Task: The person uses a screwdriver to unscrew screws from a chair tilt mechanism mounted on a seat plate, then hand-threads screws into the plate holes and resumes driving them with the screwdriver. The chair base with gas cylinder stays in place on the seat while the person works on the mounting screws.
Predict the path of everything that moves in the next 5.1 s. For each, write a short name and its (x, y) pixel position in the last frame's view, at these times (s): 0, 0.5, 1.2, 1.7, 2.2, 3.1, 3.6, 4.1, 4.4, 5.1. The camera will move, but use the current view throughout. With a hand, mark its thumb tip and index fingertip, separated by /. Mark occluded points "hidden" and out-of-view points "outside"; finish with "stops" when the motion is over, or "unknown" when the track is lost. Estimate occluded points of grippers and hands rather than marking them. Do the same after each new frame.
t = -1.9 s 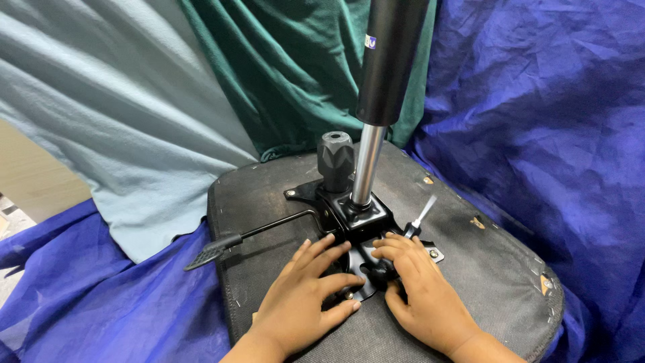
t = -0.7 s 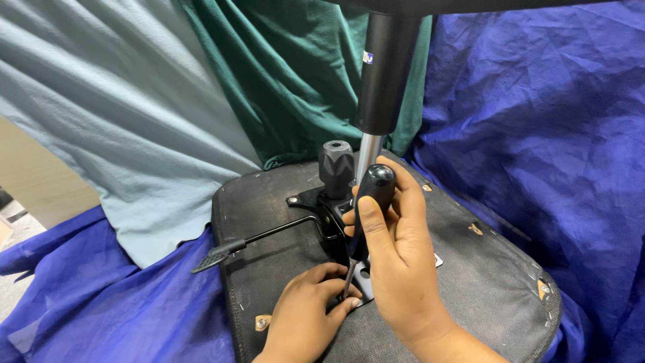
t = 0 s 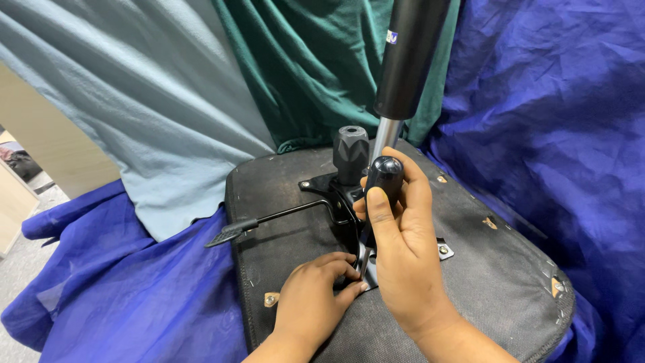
right hand: (373, 194)/(380, 155) (368, 196)/(371, 158) (362, 187)/(372, 152) (366, 180)/(376, 152) (372, 171)/(381, 159) (376, 175)/(380, 163) (381, 169)/(377, 154) (394, 169)/(390, 153) (394, 173)/(394, 167) (380, 167)/(373, 155)

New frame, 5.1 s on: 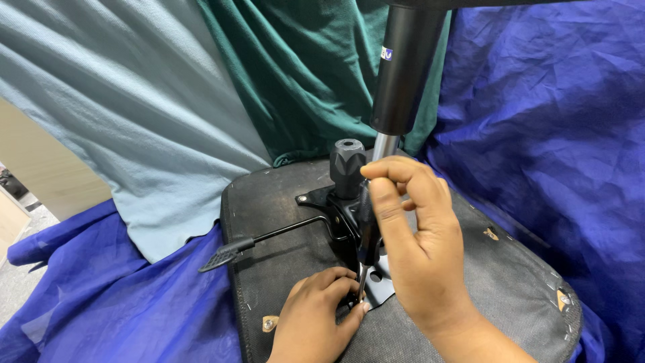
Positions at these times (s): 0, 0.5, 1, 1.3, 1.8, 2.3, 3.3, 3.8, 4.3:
right hand: (374, 186)/(367, 174) (365, 190)/(365, 179) (371, 191)/(373, 176) (363, 193)/(366, 176) (397, 182)/(370, 170) (372, 190)/(372, 176) (375, 188)/(375, 176) (388, 188)/(377, 163) (383, 185)/(389, 159)

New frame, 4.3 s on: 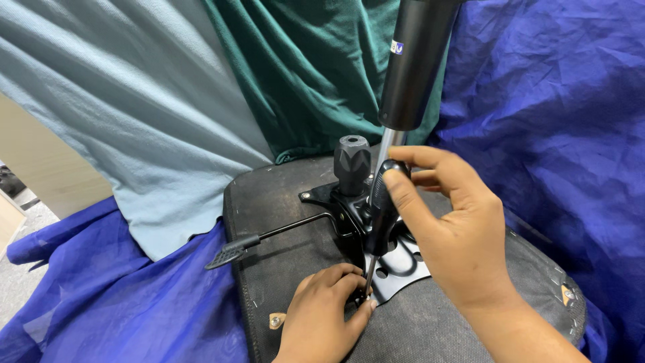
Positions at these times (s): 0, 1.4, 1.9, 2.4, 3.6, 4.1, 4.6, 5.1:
black-handled screwdriver: (381, 225) (392, 233) (392, 234) (398, 237) (383, 231) (378, 229) (382, 228) (388, 230)
right hand: (391, 181)/(397, 154) (400, 182)/(408, 166) (391, 185)/(411, 169) (395, 193)/(411, 170) (402, 186)/(392, 167) (392, 186)/(388, 162) (390, 183)/(396, 159) (390, 183)/(400, 163)

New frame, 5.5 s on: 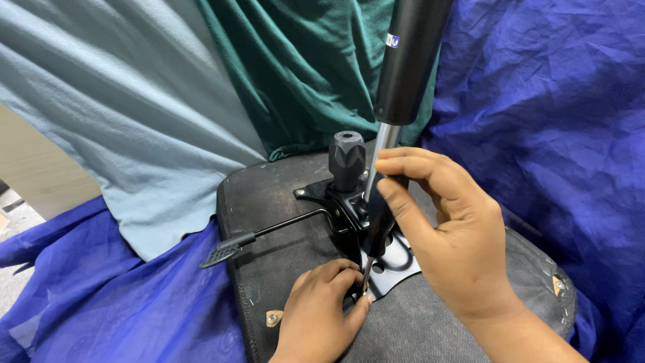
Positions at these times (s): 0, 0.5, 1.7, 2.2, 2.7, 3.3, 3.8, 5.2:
black-handled screwdriver: (379, 230) (370, 232) (379, 232) (395, 229) (403, 227) (399, 226) (386, 226) (391, 222)
right hand: (386, 191)/(384, 168) (380, 193)/(371, 165) (380, 191)/(386, 166) (412, 188)/(397, 164) (424, 190)/(412, 167) (395, 188)/(406, 170) (399, 194)/(380, 174) (384, 180)/(394, 164)

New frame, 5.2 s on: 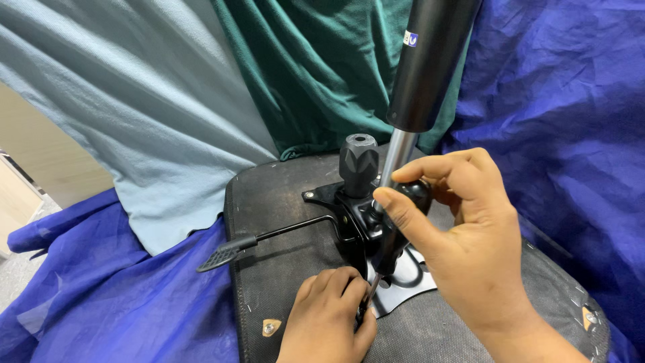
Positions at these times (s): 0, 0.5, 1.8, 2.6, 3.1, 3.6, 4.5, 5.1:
small metal screw: hidden hidden (371, 310) (362, 316) (356, 314) (353, 313) (359, 308) (358, 309)
left hand: (369, 312)/(362, 290) (375, 308)/(371, 286) (377, 319)/(366, 302) (348, 302)/(356, 269) (328, 279)/(321, 237) (311, 237)/(295, 225) (308, 254)/(297, 215) (308, 253)/(298, 216)
right hand: (385, 197)/(398, 178) (397, 193)/(402, 175) (410, 198)/(408, 166) (415, 191)/(388, 175) (406, 189)/(384, 170) (397, 196)/(394, 172) (403, 187)/(402, 162) (410, 187)/(398, 177)

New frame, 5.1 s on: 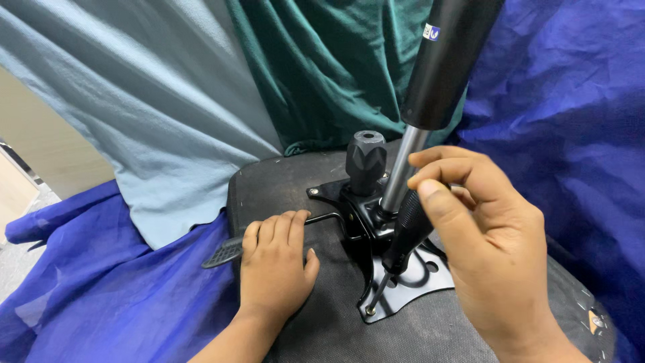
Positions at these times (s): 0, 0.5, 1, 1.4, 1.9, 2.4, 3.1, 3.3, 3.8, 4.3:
right hand: (427, 187)/(414, 177) (414, 197)/(416, 175) (420, 192)/(422, 174) (422, 193)/(425, 178) (417, 197)/(419, 171) (416, 202)/(419, 171) (418, 201)/(424, 186) (415, 200)/(408, 165) (452, 190)/(423, 177) (438, 182)/(401, 168)

